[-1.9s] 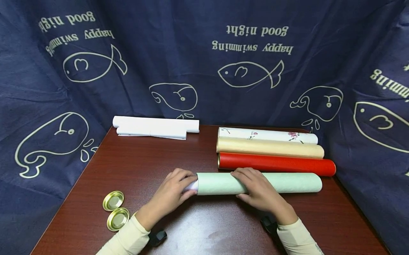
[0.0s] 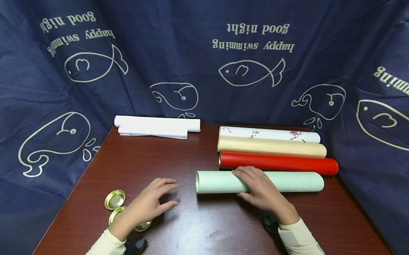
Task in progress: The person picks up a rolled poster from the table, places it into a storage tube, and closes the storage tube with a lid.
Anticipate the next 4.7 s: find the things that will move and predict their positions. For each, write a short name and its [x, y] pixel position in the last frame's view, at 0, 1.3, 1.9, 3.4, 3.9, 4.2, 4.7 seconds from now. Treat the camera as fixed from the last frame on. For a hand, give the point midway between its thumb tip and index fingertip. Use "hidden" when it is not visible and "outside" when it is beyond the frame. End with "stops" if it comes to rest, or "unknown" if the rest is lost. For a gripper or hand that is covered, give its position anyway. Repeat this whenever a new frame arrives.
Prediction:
mint green storage tube: [259, 182] [260, 182] [260, 183] [264, 188] [281, 183] [285, 179] [286, 178]
gold metal lid: [141, 222] [152, 205] [183, 185] [200, 189] [218, 180] [222, 175] [223, 172]
left hand: [182, 196] [162, 207] [191, 186] [206, 190] [190, 190] [182, 190] [181, 189]
right hand: [239, 184] [239, 185] [239, 185] [241, 190] [256, 183] [261, 177] [268, 177]

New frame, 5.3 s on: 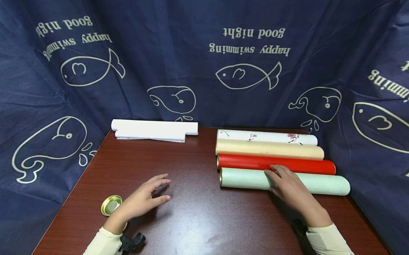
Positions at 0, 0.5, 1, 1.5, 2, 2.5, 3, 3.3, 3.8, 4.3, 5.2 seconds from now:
mint green storage tube: [284, 181] [284, 182] [283, 183] [276, 175] stops
cream storage tube: [269, 150] [269, 150] [269, 150] [269, 150] [269, 150] [269, 148] [267, 146] [267, 145] [268, 140] [283, 146] [277, 195]
thin rolled white poster: [150, 135] [150, 135] [150, 135] [150, 135] [150, 135] [150, 135] [150, 135] [150, 134] [147, 139] [143, 143] [117, 156]
left hand: [174, 189] [173, 190] [169, 189] [163, 187] [153, 175] [147, 154] [153, 137] [157, 138] [157, 140] [152, 143] [131, 155]
right hand: [273, 180] [274, 179] [276, 180] [279, 172] [270, 146] [265, 149] [262, 147] [260, 146] [259, 141] [268, 146] [268, 194]

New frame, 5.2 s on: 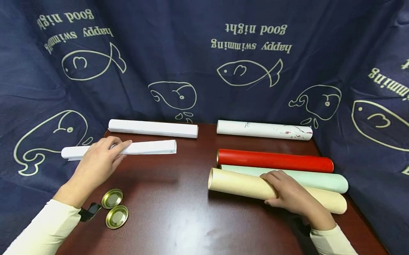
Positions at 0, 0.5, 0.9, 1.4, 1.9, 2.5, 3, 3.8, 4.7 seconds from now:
cream storage tube: [276, 191] [275, 190] [277, 186] [275, 183] [274, 182] [270, 182] [270, 181] [266, 180] [265, 181]
thin rolled white poster: [120, 149] [142, 170] [150, 173] [158, 171] [163, 177] [171, 179] [183, 178] [194, 178] [194, 183]
left hand: [132, 149] [151, 169] [158, 172] [167, 171] [173, 176] [179, 178] [191, 177] [205, 178] [190, 182]
right hand: [267, 190] [264, 189] [266, 186] [264, 181] [263, 182] [261, 183] [261, 182] [257, 182] [255, 182]

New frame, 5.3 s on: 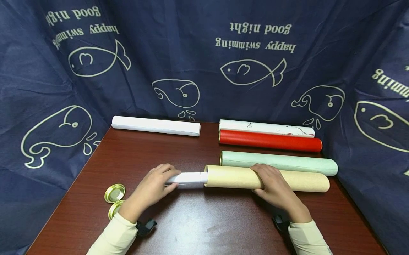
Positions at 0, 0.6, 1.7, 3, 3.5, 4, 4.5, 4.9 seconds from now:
thin rolled white poster: [198, 179] [201, 179] [198, 176] [208, 171] hidden hidden hidden hidden
left hand: [183, 179] [200, 179] [185, 176] [206, 176] [164, 183] [138, 200] [134, 213] [131, 214]

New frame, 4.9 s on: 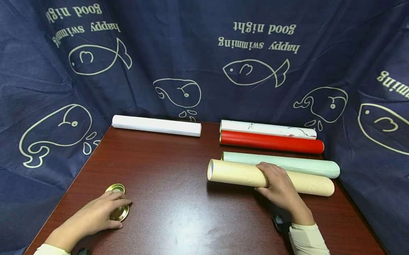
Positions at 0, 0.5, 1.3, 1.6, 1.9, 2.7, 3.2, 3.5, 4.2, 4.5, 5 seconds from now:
cream storage tube: [270, 178] [271, 178] [270, 181] [269, 183] [270, 183] [277, 186] [281, 179] [281, 171] [281, 165] [280, 164] [279, 168]
gold metal lid: [120, 210] [124, 206] [192, 173] [206, 180] [206, 180] [215, 184] [221, 179] [222, 170] [224, 164] [223, 163] [222, 166]
left hand: [131, 215] [135, 208] [199, 174] [212, 180] [214, 180] [222, 184] [208, 190] [199, 192] [188, 191] [182, 188] [163, 184]
right hand: [261, 178] [260, 179] [260, 182] [260, 185] [259, 185] [266, 187] [269, 181] [269, 173] [269, 166] [269, 166] [280, 158]

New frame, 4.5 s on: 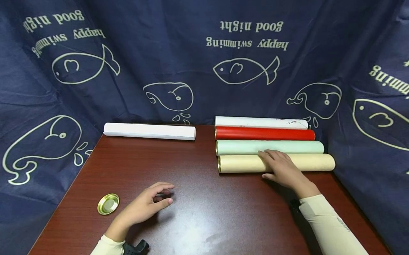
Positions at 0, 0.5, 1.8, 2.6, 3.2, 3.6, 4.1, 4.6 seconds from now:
left hand: [178, 194] [157, 191] [160, 134] [161, 135] [158, 140] [158, 139] [157, 136] [160, 137]
right hand: [265, 165] [275, 157] [253, 123] [246, 124] [243, 127] [244, 127] [245, 119] [245, 118]

